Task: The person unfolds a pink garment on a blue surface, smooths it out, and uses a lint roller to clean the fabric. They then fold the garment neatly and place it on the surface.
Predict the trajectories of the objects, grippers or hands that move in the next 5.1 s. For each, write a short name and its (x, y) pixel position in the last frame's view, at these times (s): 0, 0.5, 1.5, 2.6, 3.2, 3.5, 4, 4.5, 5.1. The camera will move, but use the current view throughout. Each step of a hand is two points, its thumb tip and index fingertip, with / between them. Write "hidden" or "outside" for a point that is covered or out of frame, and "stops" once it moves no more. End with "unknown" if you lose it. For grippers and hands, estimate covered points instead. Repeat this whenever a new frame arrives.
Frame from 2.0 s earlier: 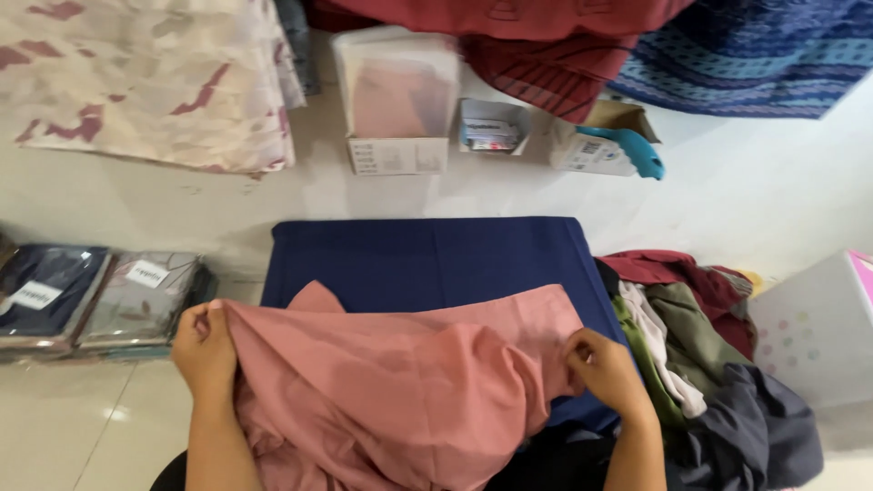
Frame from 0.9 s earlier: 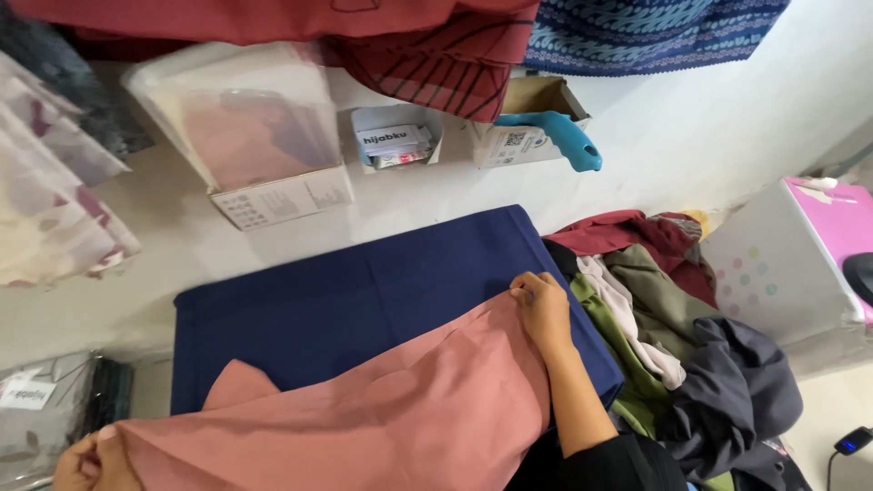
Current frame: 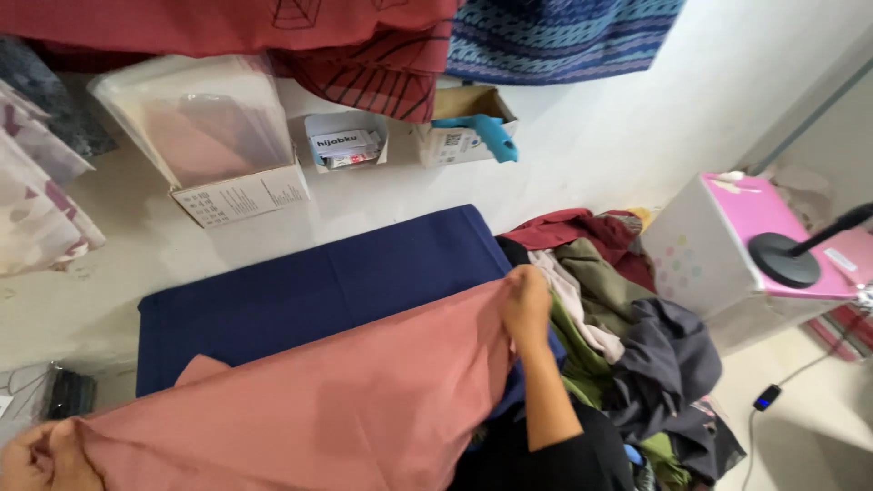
pink garment: (327, 416) outside outside outside outside outside outside outside outside
left hand: (62, 421)/(61, 430) outside outside outside (454, 489)/(444, 376) outside/(519, 382) outside/(464, 439) outside unknown
right hand: (517, 287)/(512, 279) outside (493, 422)/(487, 363) outside outside/(454, 474) outside/(452, 449) (465, 487)/outside (663, 297)/(676, 302) outside

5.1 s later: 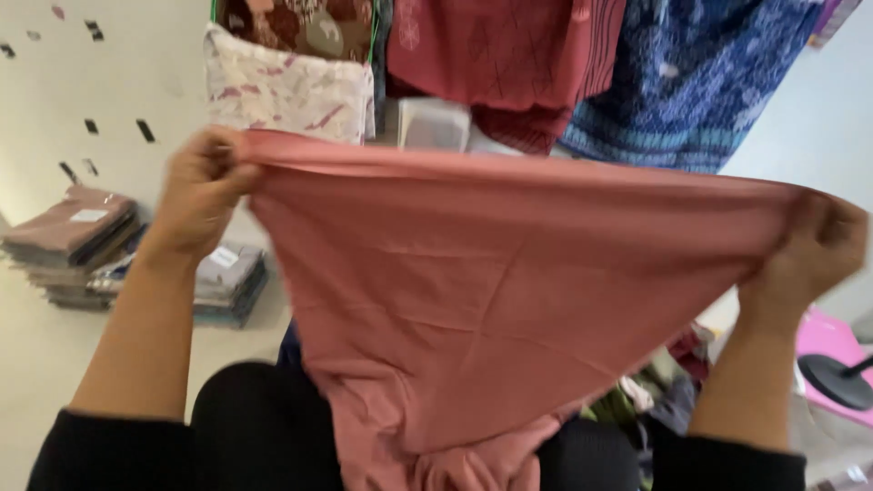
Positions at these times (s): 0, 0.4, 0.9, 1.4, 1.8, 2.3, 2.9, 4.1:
pink garment: (477, 300) (443, 280) (438, 273) (439, 271) (447, 260) (439, 280) (430, 282) (430, 282)
blue-handled lint roller: (577, 178) (577, 178) (577, 178) (577, 178) (577, 178) (577, 178) (577, 178) (438, 310)
left hand: (259, 178)/(237, 161) (320, 186)/(311, 189) (346, 236)/(337, 239) (366, 239)/(352, 231) (420, 271)/(420, 255) (370, 261)/(360, 245) (353, 302)/(345, 279) (290, 268)/(287, 260)
right hand: (809, 201)/(815, 201) (626, 231)/(629, 229) (560, 256)/(569, 265) (552, 261)/(564, 256) (472, 271)/(476, 253) (526, 267)/(538, 257) (526, 321)/(547, 304) (469, 341)/(465, 311)

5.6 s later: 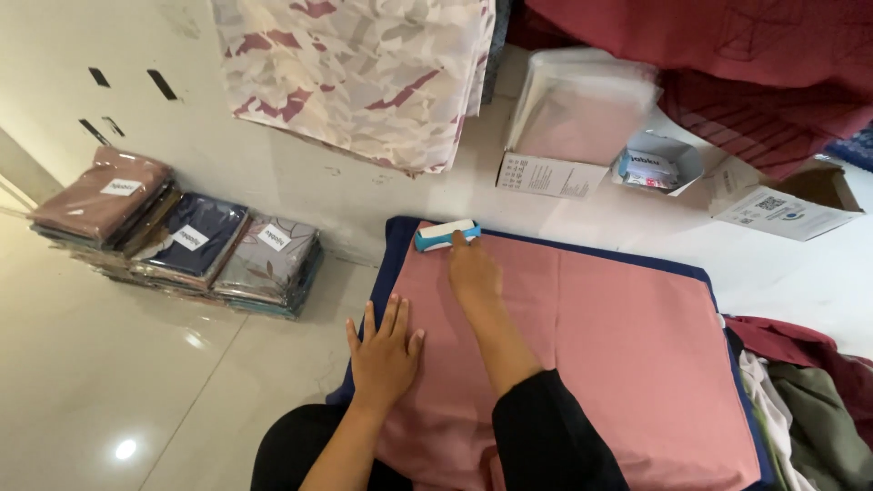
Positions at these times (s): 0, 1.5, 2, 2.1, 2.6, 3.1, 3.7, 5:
blue-handled lint roller: (452, 240) (603, 445) (599, 272) (599, 268) (685, 471) (674, 291) (740, 457) (844, 188)
left hand: (420, 334)/(402, 301) (419, 345)/(400, 307) (413, 343)/(395, 311) (412, 343)/(393, 308) (399, 345)/(382, 310) (403, 345)/(383, 314) (396, 345)/(403, 336) (402, 344)/(401, 335)
right hand: (458, 257)/(460, 238) outside/(634, 453) (605, 294)/(615, 278) (606, 289)/(613, 277) outside/(716, 490) (688, 312)/(698, 297) outside/(783, 471) outside

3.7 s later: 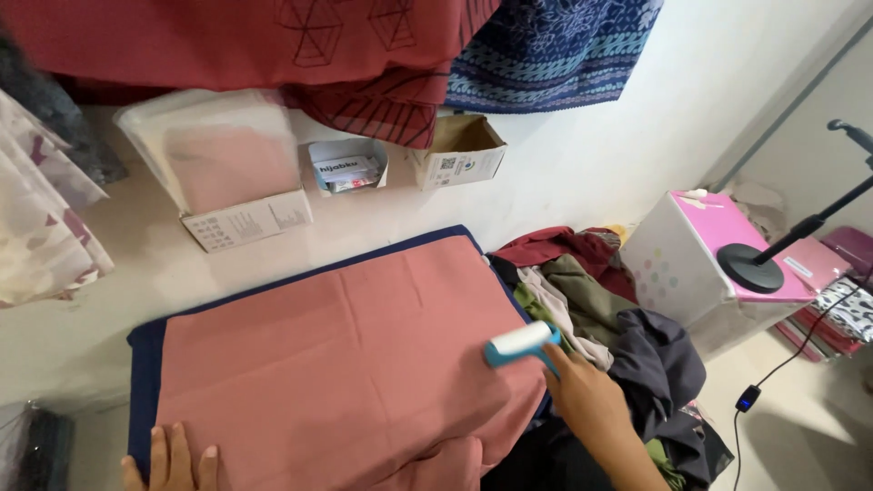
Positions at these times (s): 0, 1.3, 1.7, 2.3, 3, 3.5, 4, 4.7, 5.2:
pink garment: (348, 389) (348, 389) (348, 389) (348, 389) (380, 456) (386, 472) (380, 471) (372, 400) (354, 347)
blue-handled lint roller: (529, 351) (473, 126) (487, 150) stops
left hand: (213, 451)/(209, 439) (216, 447)/(204, 441) (206, 451)/(171, 427) unknown
right hand: (546, 376)/(549, 346) (504, 143)/(496, 126) (549, 153)/(528, 158) (553, 360)/(545, 372) (544, 398)/(541, 402) (561, 403)/(560, 403) (568, 399)/(566, 402) (548, 200)/(550, 203) (486, 234)/(491, 240)

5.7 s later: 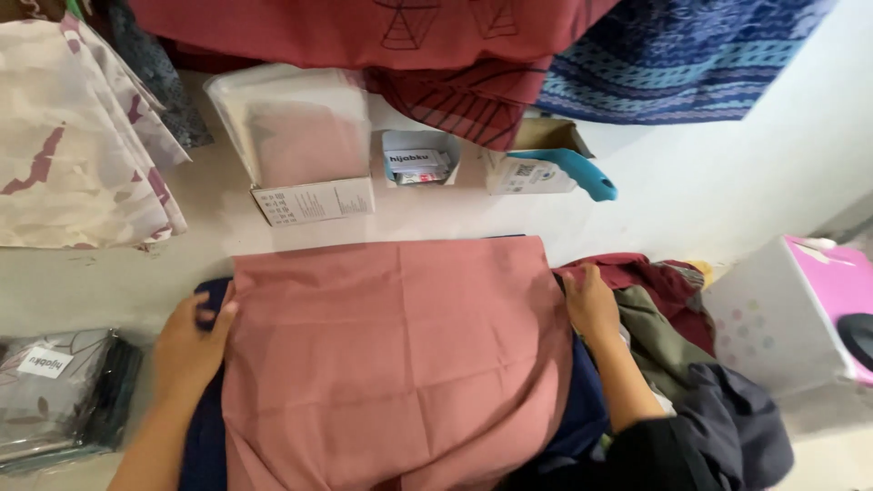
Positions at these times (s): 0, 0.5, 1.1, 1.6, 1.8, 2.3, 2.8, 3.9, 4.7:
pink garment: (396, 361) (393, 393) (382, 417) (393, 417) (400, 417) (398, 415) (401, 412) (400, 407) (401, 374)
left hand: (230, 312)/(205, 307) (252, 484)/outside outside (211, 490)/outside outside outside outside outside/(185, 475) (292, 427)/(267, 387)
right hand: (568, 280)/(579, 281) (553, 432)/(549, 454) (556, 435)/(553, 443) (577, 433)/(568, 422) (585, 437)/(575, 423) (596, 432)/(602, 417) (611, 430)/(625, 412) (608, 427)/(623, 406) (637, 196)/(645, 185)

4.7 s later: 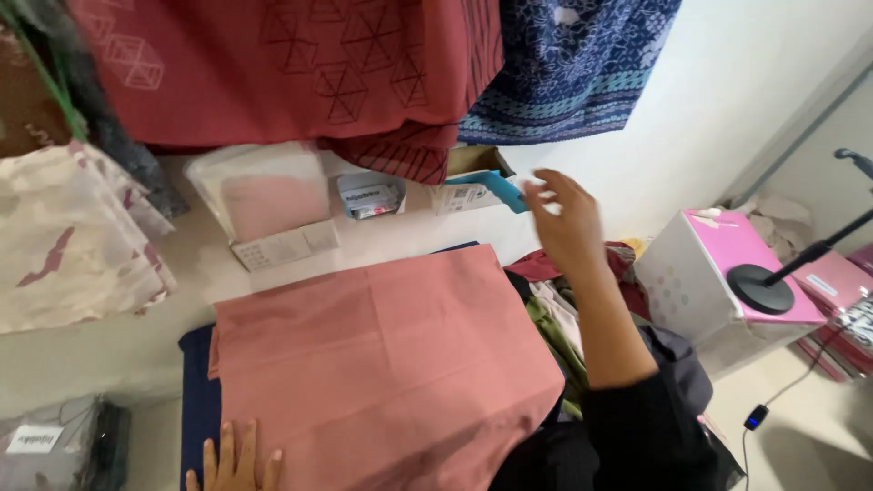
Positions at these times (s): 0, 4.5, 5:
right hand: (524, 193)/(531, 182) outside outside/(697, 471)

